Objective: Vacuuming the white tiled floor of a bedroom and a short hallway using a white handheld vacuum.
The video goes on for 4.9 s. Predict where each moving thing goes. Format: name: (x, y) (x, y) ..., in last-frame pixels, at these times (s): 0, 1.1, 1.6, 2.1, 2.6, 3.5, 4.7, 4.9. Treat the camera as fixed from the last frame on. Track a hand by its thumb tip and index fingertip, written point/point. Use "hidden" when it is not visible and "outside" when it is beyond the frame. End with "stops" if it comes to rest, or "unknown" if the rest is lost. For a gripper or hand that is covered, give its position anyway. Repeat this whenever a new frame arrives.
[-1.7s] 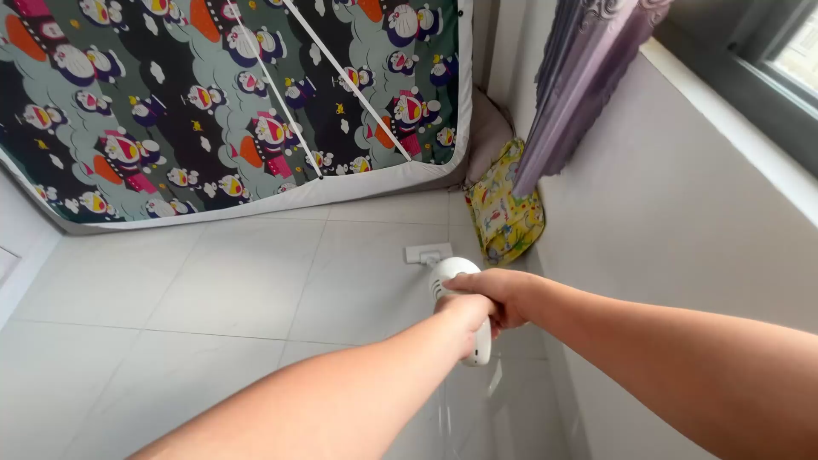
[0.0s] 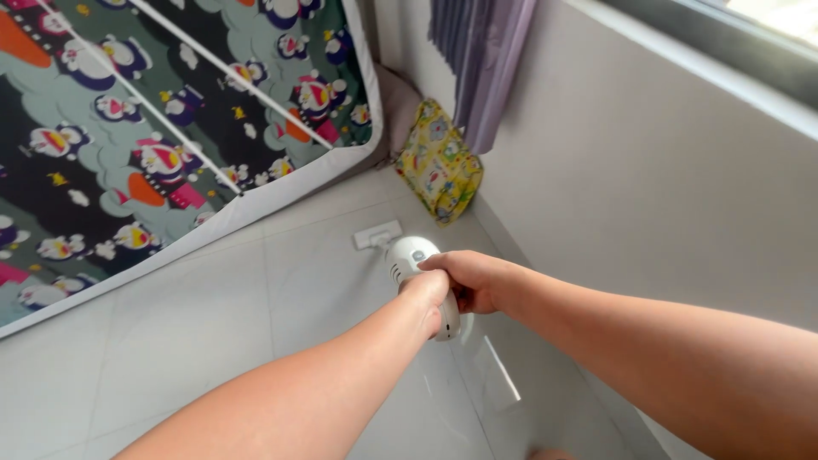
white handheld stick vacuum: (413, 258) (462, 403) (432, 430) outside outside outside hidden hidden
left hand: (451, 280)/(439, 287) (493, 391)/(497, 398) (467, 435)/(468, 441) outside outside outside unknown
right hand: (423, 261)/(422, 277) (446, 387)/(458, 409) (422, 425)/(435, 450) outside outside outside unknown

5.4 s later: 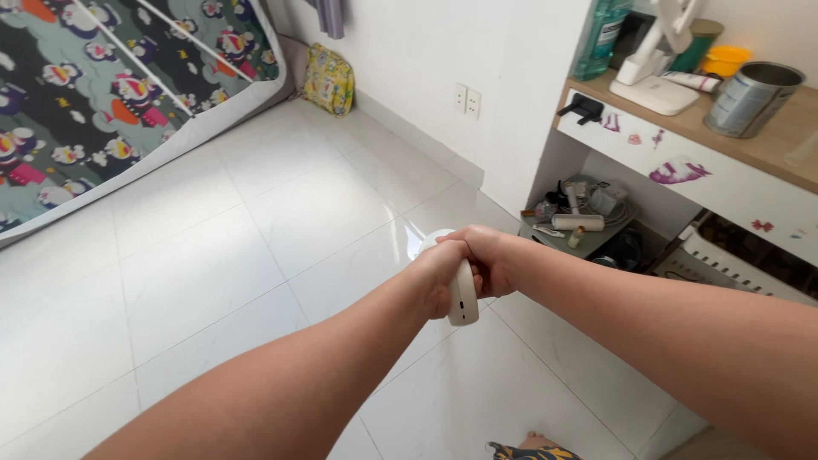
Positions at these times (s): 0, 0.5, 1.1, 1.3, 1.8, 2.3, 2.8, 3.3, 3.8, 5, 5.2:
white handheld stick vacuum: (442, 245) (478, 196) (479, 159) (480, 150) (492, 137) (473, 128) (454, 116) (443, 127) (439, 144) (364, 126) (344, 119)
left hand: (472, 252)/(473, 262) (501, 201)/(506, 211) (504, 163)/(510, 170) (505, 156)/(510, 164) (518, 141)/(521, 151) (492, 133)/(496, 143) (471, 121)/(475, 128) (461, 134)/(457, 147) (456, 151)/(453, 165) (380, 129)/(380, 147) (361, 120)/(360, 140)
right hand: (439, 238)/(448, 257) (473, 193)/(479, 213) (480, 153)/(487, 176) (486, 142)/(487, 164) (504, 127)/(504, 147) (480, 122)/(481, 140) (456, 115)/(457, 130) (446, 123)/(447, 143) (440, 138)/(442, 160) (361, 124)/(372, 143) (341, 116)/(353, 135)

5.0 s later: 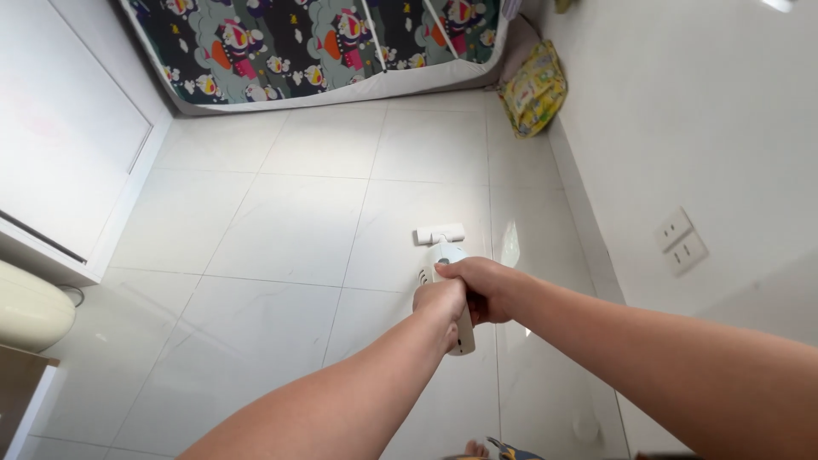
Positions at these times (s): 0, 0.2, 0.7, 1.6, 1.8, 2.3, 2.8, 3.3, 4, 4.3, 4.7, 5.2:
white handheld stick vacuum: (446, 263) (430, 234) (390, 175) (349, 108) (345, 90) (327, 86) (289, 101) (253, 137) (258, 160) (277, 196) (257, 219) (197, 212)
left hand: (460, 285)/(453, 297) (446, 252)/(438, 266) (404, 190)/(395, 207) (358, 115)/(355, 134) (354, 97)/(353, 116) (339, 91)/(341, 109) (299, 105)/(302, 126) (267, 144)/(269, 166) (275, 166)/(279, 188) (293, 204)/(299, 226) (275, 226)/(278, 250) (214, 218)/(226, 235)
right hand: (438, 265)/(444, 289) (423, 234)/(430, 258) (384, 172)/(392, 196) (339, 102)/(346, 125) (336, 84)/(341, 106) (321, 83)/(328, 105) (280, 97)/(290, 120) (246, 134)/(258, 158) (251, 157)/(261, 183) (269, 196)/(282, 222) (249, 220)/(265, 244) (185, 213)/(203, 235)

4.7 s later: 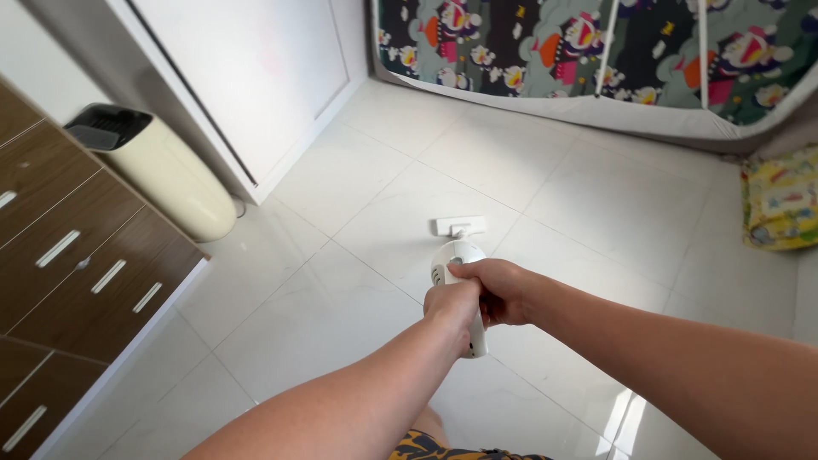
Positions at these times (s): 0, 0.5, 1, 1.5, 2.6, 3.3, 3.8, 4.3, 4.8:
white handheld stick vacuum: (458, 263) (398, 222) (358, 181) (329, 149) (308, 80) (289, 49) (315, 26) (317, 24) (273, 49)
left hand: (478, 286)/(460, 301) (414, 239)/(412, 254) (369, 192)/(360, 212) (344, 160)/(345, 174) (325, 88)/(325, 99) (301, 58)/(301, 67) (326, 35)/(326, 42) (327, 31)/(329, 40) (280, 58)/(283, 73)
right hand: (452, 264)/(451, 290) (390, 222)/(392, 247) (349, 175)/(355, 200) (319, 143)/(325, 168) (304, 77)/(307, 97) (282, 46)/(283, 64) (309, 25)/(310, 40) (310, 21)/(311, 37) (266, 41)/(273, 66)

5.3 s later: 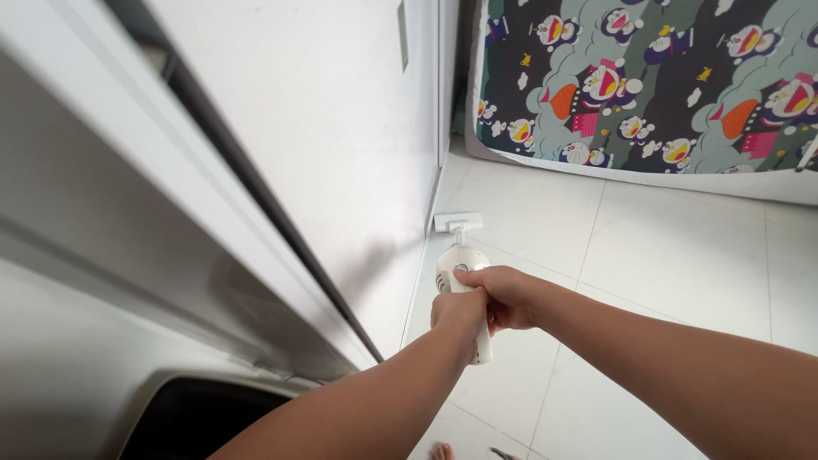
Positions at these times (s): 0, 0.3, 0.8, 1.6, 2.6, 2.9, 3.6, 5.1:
white handheld stick vacuum: (461, 271) (460, 310) (484, 439) outside outside outside outside outside
left hand: (484, 297)/(472, 310) (485, 340)/(468, 352) outside outside outside outside outside unknown
right hand: (458, 270)/(457, 295) (456, 311)/(458, 336) (484, 450)/outside outside outside outside outside unknown

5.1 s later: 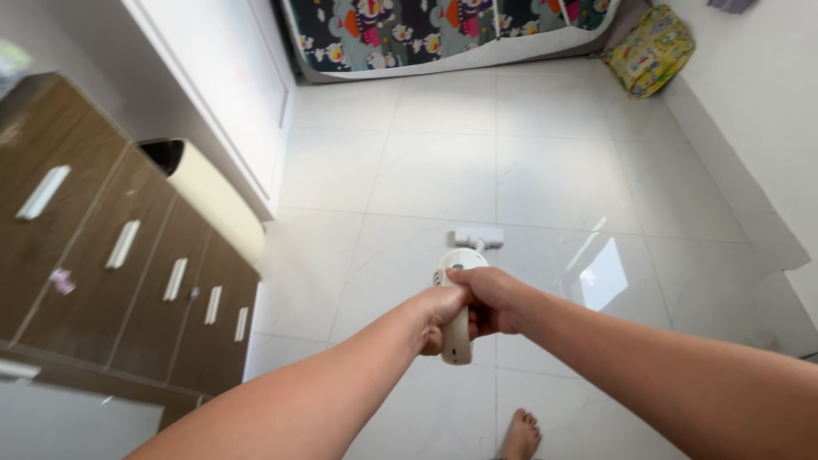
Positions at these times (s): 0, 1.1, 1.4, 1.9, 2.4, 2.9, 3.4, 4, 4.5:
white handheld stick vacuum: (460, 271) (531, 234) (568, 288) (635, 352) (700, 327) (800, 299) outside outside (803, 107)
left hand: (481, 290)/(481, 309) (558, 255)/(557, 271) (589, 320)/(590, 336) (645, 393)/(641, 409) (716, 364)/(714, 380) outside outside outside outside
right hand: (452, 269)/(451, 295) (529, 232)/(526, 262) (565, 288)/(558, 312) (628, 350)/(611, 371) (693, 324)/(674, 348) (800, 297)/(779, 331) outside outside/(816, 166) outside/(800, 128)

